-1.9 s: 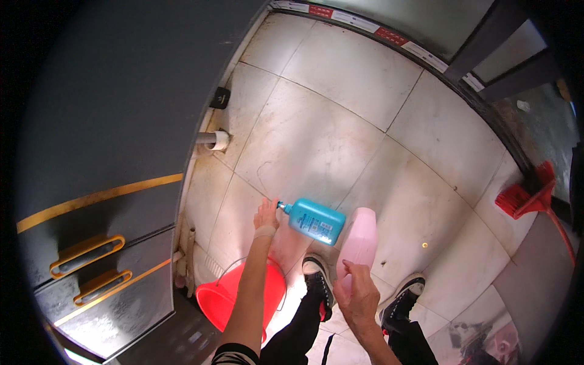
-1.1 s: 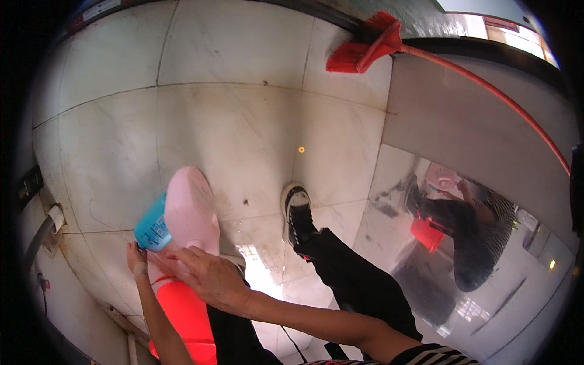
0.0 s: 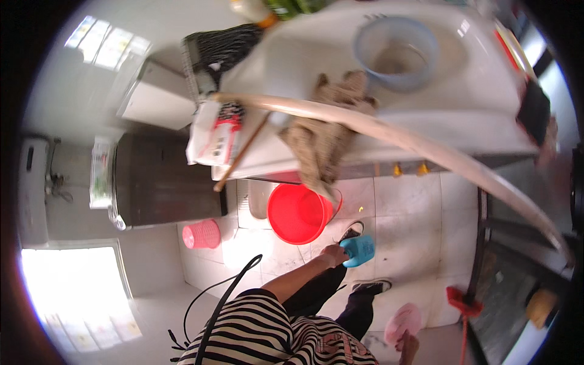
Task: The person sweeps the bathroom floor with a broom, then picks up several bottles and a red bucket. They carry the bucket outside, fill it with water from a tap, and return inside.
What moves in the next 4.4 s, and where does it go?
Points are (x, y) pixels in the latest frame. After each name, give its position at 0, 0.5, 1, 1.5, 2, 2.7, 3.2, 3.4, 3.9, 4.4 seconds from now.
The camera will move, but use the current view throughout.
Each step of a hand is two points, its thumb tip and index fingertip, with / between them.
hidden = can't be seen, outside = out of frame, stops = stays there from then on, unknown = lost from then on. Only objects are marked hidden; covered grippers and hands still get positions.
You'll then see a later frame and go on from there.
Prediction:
blue pump bottle: (358, 250) (286, 259) (272, 333) (250, 328) (249, 323) (252, 309) (246, 309) (242, 310) stops
pink detergent bottle: (403, 325) (404, 302) (394, 276) (278, 257) (222, 254) (219, 299) (222, 305) stops
left hand: (346, 258)/(339, 260) (288, 270)/(293, 279) (266, 337)/(274, 341) (249, 333)/(257, 334) (249, 327)/(255, 326) (251, 311)/(257, 309) (245, 311)/(249, 310) (242, 312)/(245, 310) (242, 307)/(250, 309) (228, 306)/(234, 304)
right hand: (405, 333)/(401, 340) (400, 309)/(401, 313) (382, 294)/(394, 289) (269, 267)/(277, 265) (213, 262)/(218, 255) (209, 301)/(214, 299) (208, 308)/(207, 306) (218, 294)/(219, 293) (223, 269)/(225, 265) (202, 258)/(206, 254)

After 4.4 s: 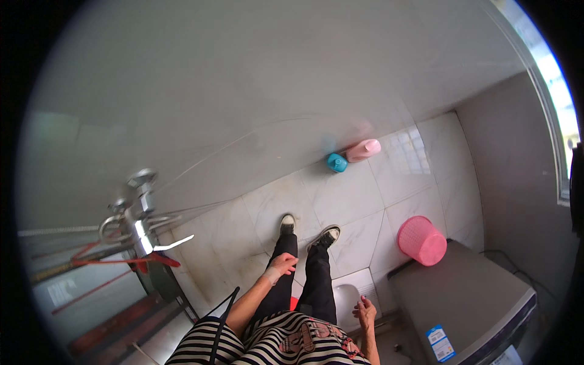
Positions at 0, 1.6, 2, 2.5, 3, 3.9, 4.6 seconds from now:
red plastic bucket: (294, 304) (294, 304) (294, 304) (294, 304) (294, 304) (289, 324) (219, 319)
left hand: (297, 257)/(295, 258) outside/(378, 361) (305, 363)/(309, 361) (219, 340)/(224, 336) (248, 311)/(255, 302) (276, 313)/(279, 308) (221, 308)/(226, 304)
right hand: (358, 302)/(360, 296) (203, 227)/(210, 223) (150, 267)/(153, 267) (118, 265)/(119, 265) (152, 260)/(155, 256) (163, 291)/(165, 285) (176, 313)/(178, 318)

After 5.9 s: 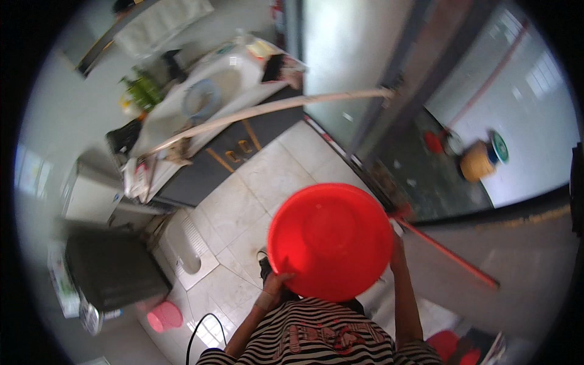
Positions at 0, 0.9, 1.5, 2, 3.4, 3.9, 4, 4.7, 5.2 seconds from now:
red plastic bucket: (330, 242) (356, 204) (356, 204) (347, 191) (353, 231) (355, 246) (356, 247) (351, 251) (354, 252)
left hand: (292, 273)/(292, 263) (293, 224)/(292, 218) (321, 227)/(321, 231) (336, 230)/(322, 226) (330, 241)/(330, 236) (325, 248)/(324, 246) (325, 253)/(324, 251) (321, 261)/(322, 244) (322, 252)/(326, 244)
right hand: (389, 231)/(381, 228) (390, 243)/(391, 238) (403, 240)/(401, 233) (408, 236)/(392, 233) (415, 261)/(415, 246) (415, 269)/(415, 256) (417, 269)/(416, 256) (414, 270)/(411, 257) (416, 275)/(413, 264)

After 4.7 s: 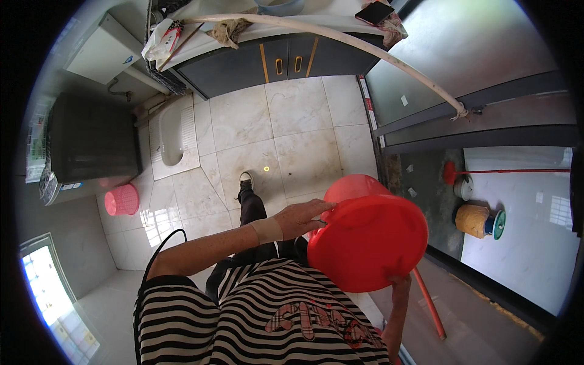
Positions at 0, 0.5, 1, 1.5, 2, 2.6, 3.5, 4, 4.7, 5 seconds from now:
red plastic bucket: (367, 234) (366, 236) (369, 238) (368, 242) (370, 243) (375, 247) (380, 241) stops
left hand: (324, 225)/(332, 208) (327, 215)/(335, 208) (328, 220)/(334, 217) (327, 223)/(337, 215) (328, 229)/(336, 221) (348, 242)/(344, 239) (342, 253)/(344, 250) (340, 251)/(342, 248) (342, 241)/(348, 243) (342, 246)/(347, 248)
right hand: (392, 277)/(394, 263) (390, 282)/(392, 270) (390, 283)/(392, 274) (390, 287)/(391, 278) (396, 286)/(399, 275) (409, 265)/(413, 256) (416, 265)/(420, 253) stops

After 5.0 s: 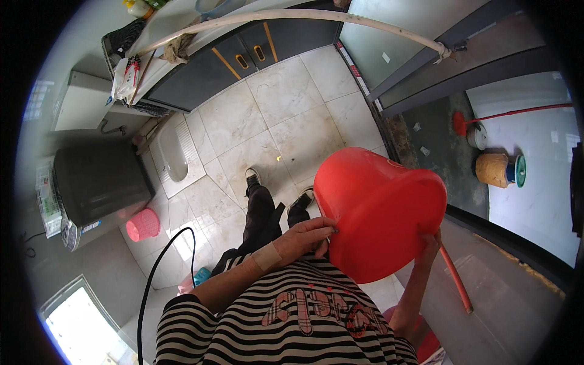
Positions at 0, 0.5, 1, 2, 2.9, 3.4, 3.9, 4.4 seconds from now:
red plastic bucket: (379, 213) (386, 212) (299, 184) (307, 180) (321, 202) (322, 204) (321, 205) (324, 208)
left hand: (328, 229)/(337, 229) (336, 229)/(344, 229) (324, 190)/(328, 194) (307, 189)/(313, 191) (331, 222)/(334, 227) (333, 228)/(337, 235) (334, 231)/(336, 238) (329, 229)/(334, 236)
right hand: (425, 235)/(430, 218) (436, 226)/(438, 214) (365, 217)/(365, 209) (328, 219)/(327, 211) (359, 247)/(353, 239) (358, 254)/(354, 246) (359, 259)/(355, 251) (361, 263)/(356, 256)

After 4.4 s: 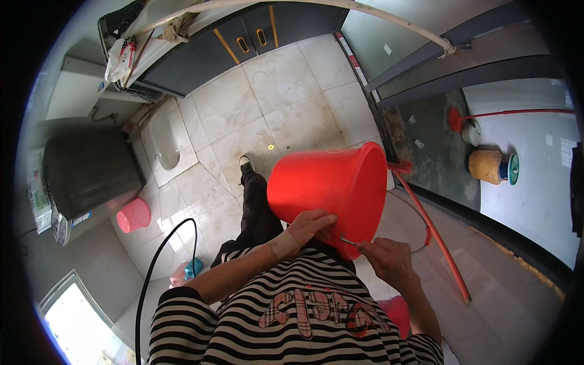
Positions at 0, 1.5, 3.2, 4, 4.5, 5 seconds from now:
red plastic bucket: (329, 195) (317, 185) (323, 183) (275, 153) (254, 162) (273, 161)
left hand: (334, 216)/(337, 224) (342, 239)/(338, 227) (343, 220)/(345, 226) (328, 202)/(334, 189) (311, 202)/(316, 192) (313, 207)/(317, 195)
right hand: (367, 251)/(362, 245) (352, 248)/(355, 232) (358, 246)/(357, 241) (344, 214)/(341, 204) (331, 218)/(327, 206) (335, 228)/(333, 212)

